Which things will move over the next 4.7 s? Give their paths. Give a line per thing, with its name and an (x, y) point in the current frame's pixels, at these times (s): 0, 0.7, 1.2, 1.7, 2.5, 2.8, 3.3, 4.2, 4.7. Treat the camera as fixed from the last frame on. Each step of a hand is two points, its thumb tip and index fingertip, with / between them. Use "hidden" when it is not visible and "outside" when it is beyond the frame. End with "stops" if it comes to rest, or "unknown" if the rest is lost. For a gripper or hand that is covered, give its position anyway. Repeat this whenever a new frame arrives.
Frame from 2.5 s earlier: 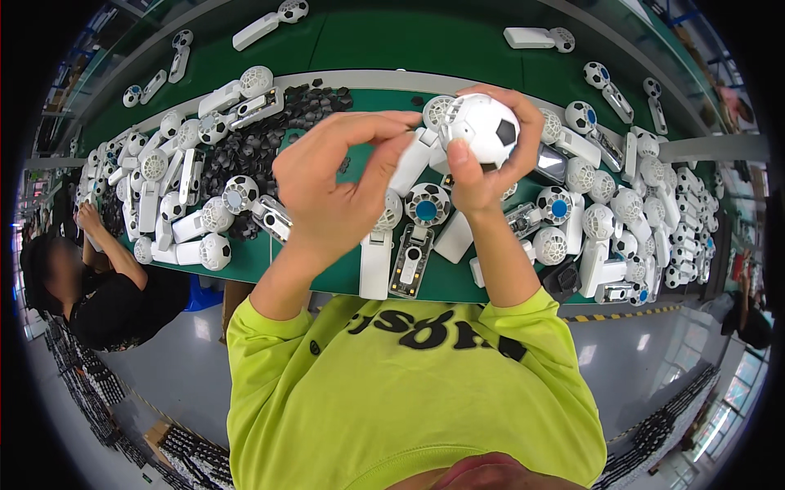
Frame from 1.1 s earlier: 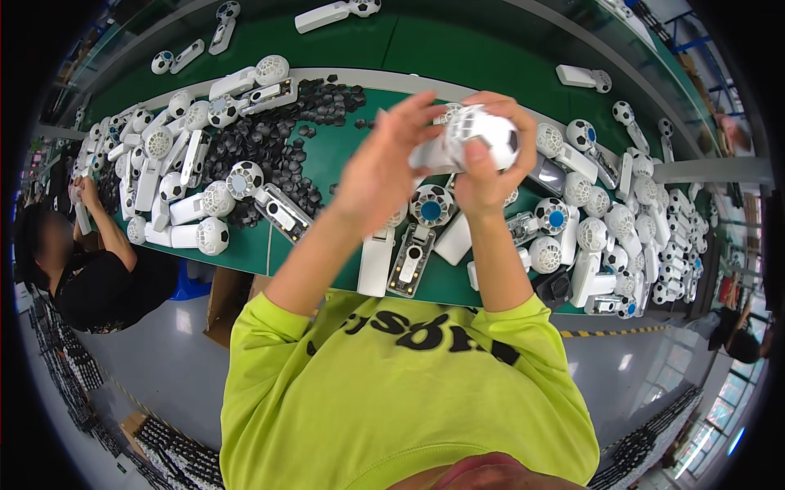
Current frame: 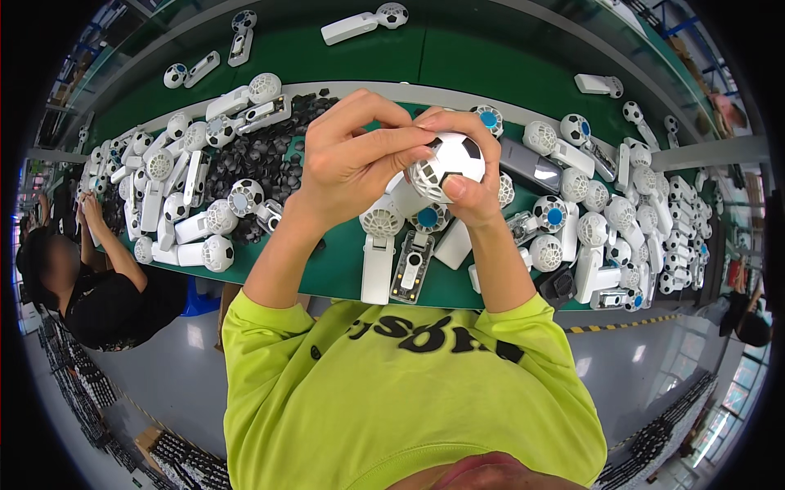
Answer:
white soccer-ball handheld fan: (435, 175) (460, 158) (463, 169) (471, 176) (480, 171) (473, 173) (481, 46) (557, 77) (557, 77)
white soccer-ball handheld fan: (242, 38) (242, 38) (242, 38) (242, 38) (242, 38) (242, 38) (242, 38) (301, 80) (300, 139)
left hand: (423, 151)/(427, 127) (342, 126)/(342, 120) (382, 133)/(381, 127) (453, 140)/(445, 131) (472, 192)/(453, 149) (468, 203)/(447, 143) (357, 131)/(349, 118) (362, 120)/(361, 119) (388, 142)/(369, 125)
right hand: (446, 185)/(423, 124) (535, 142)/(493, 105) (527, 131)/(508, 111) (526, 149)/(509, 133) (506, 179)/(495, 156) (493, 182)/(482, 155) (455, 59)/(466, 42) (412, 24)/outside (443, 76)/(423, 45)

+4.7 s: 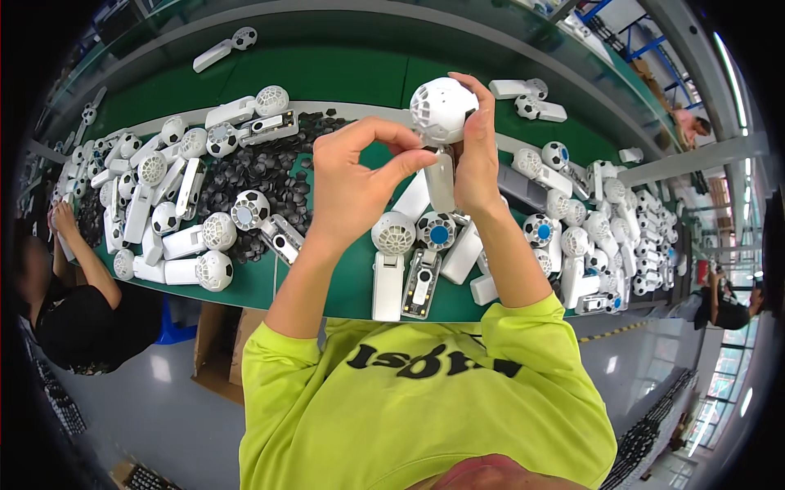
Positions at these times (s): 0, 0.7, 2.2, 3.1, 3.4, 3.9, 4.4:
white soccer-ball handheld fan: (442, 135) (472, 128) (535, 167) (516, 166) (511, 168) (514, 171) (506, 172)
left hand: (425, 161)/(409, 144) (436, 161)/(412, 105) (463, 167)/(473, 144) (376, 136)/(371, 130) (445, 153)/(447, 132) (448, 180)/(461, 150) (306, 136)/(304, 127)
right hand: (484, 108)/(453, 79) (460, 134)/(450, 89) (497, 152)/(449, 129) (512, 147)/(470, 131) (490, 171)/(456, 134) (470, 188)/(456, 140) (543, 155)/(505, 133)

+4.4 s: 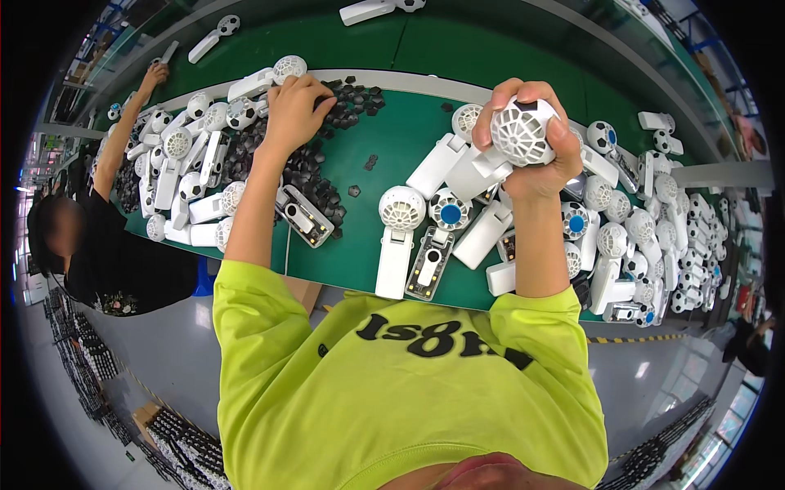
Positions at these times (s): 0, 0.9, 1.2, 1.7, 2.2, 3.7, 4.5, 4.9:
white soccer-ball handheld fan: (503, 149) (503, 159) (516, 174) (500, 165) (574, 55) (634, 123) stops
white soccer-ball handheld fan: (445, 152) (445, 152) (445, 152) (445, 152) (445, 152) (485, 107) (515, 121) (502, 161)
left hand: (326, 102)/(324, 93) (487, 134)/(493, 116) (487, 138)/(502, 114) (522, 189)/(488, 85) (353, 126)/(344, 101) (384, 105)/(378, 105) (444, 146)/(433, 144) (444, 162)/(436, 160)
right hand: (568, 132)/(521, 101) (575, 167)/(543, 126) (576, 175)/(547, 136) (555, 155)/(531, 117) (553, 38)/(562, 38) (544, 116)/(506, 114) (490, 117)/(518, 77) (461, 148)/(517, 120)

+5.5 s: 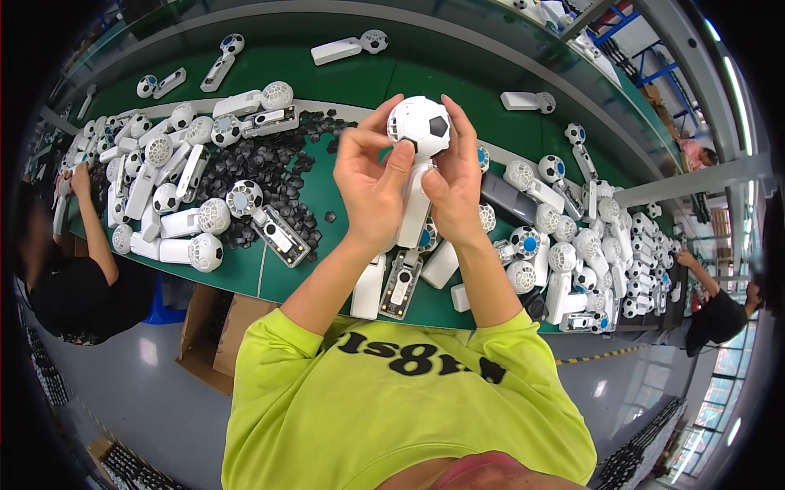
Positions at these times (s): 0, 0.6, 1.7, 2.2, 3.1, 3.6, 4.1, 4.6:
white soccer-ball handheld fan: (417, 162) (450, 151) (425, 205) (443, 184) (438, 193) (450, 176) (458, 185) (457, 194)
left hand: (405, 142)/(389, 139) (326, 146)/(318, 141) (408, 170)/(427, 158) (328, 117)/(324, 113) (439, 168)/(437, 155) (376, 124)/(373, 109) (348, 146)/(338, 144) (354, 152)/(342, 147)
right hand: (421, 175)/(442, 100) (490, 110)/(474, 87) (422, 164)/(400, 152) (473, 147)/(451, 129) (468, 175)/(437, 144) (461, 165)/(451, 144) (506, 149)/(489, 137) (505, 149)/(488, 145)

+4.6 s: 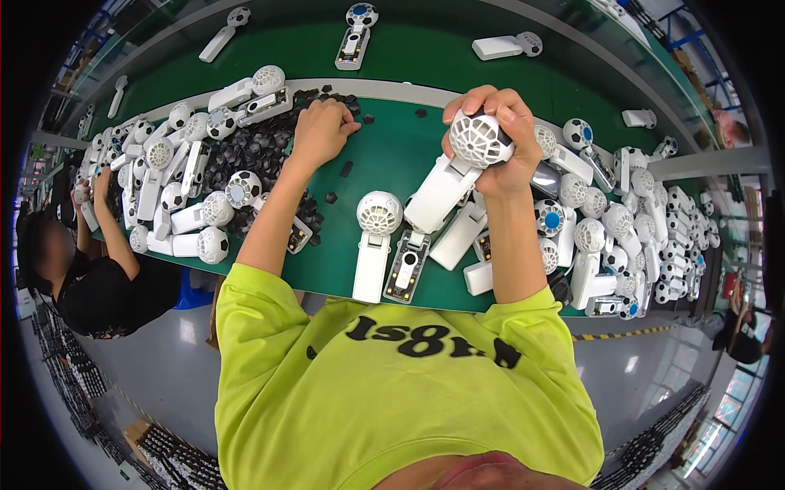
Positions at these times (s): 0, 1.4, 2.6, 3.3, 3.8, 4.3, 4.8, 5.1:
white soccer-ball handheld fan: (460, 168) (474, 163) (537, 60) (612, 104) (612, 104) (612, 104) hidden hidden
white soccer-ball handheld fan: (356, 37) (356, 37) (356, 37) (491, 60) (522, 75) (585, 56) (473, 89) (458, 102)
left hand: (356, 126)/(344, 123) (439, 151)/(437, 132) (388, 111)/(372, 93) (342, 113)/(333, 112) (358, 129)/(342, 132) (355, 144)/(354, 135) (399, 105)/(387, 96) (432, 106)/(412, 96)
right hand: (509, 114)/(488, 110) (519, 155)/(497, 135) (497, 40)/(505, 36) (481, 41)/(490, 21) (540, 85)/(549, 65) (567, 47)/(615, 41) (504, 51)/(489, 23) (487, 75)/(462, 35)

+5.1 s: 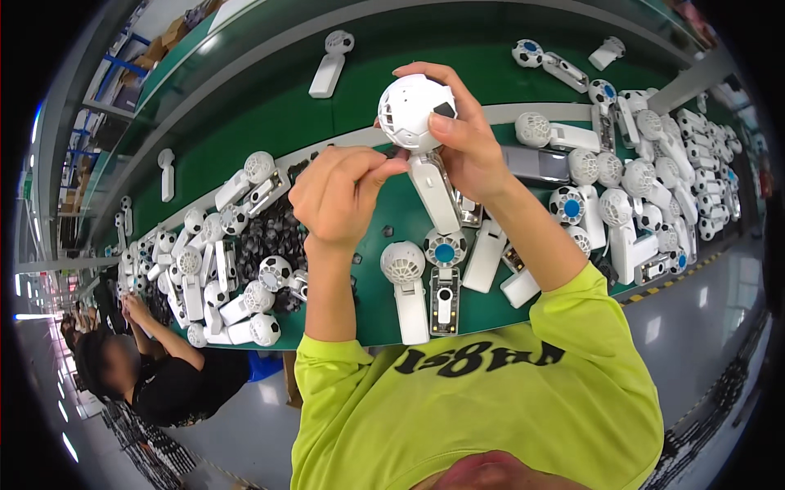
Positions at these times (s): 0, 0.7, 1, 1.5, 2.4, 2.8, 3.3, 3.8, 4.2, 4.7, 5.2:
white soccer-ball handheld fan: (423, 145) (430, 154) (435, 151) (432, 158) (436, 159) (464, 155) (450, 175) (433, 182) (436, 176) (429, 195) (431, 183)
small black pentagon patch: (397, 153) (410, 164) (408, 159) (418, 154) hidden hidden hidden hidden hidden hidden hidden
small black pentagon patch: hidden hidden hidden hidden (333, 146) (398, 161) (427, 179) hidden hidden hidden hidden
left hand: (402, 156)/(378, 157) (404, 165)/(398, 161) (401, 168)/(398, 159) (416, 159)/(401, 155) (334, 149)/(326, 143) (392, 163)/(384, 161) (429, 188)/(413, 179) (370, 159)/(362, 155) (358, 192)/(348, 188) (403, 181)/(400, 170) (380, 187)/(371, 158)
right hand: (433, 112)/(400, 70) (438, 138)/(410, 81) (446, 124)/(418, 81) (442, 138)/(423, 86) (418, 158)/(415, 103) (455, 125)/(447, 101) (451, 174)/(425, 148) (422, 166)/(412, 149) (443, 134)/(427, 124) (429, 195)/(403, 157) (431, 177)/(411, 144)

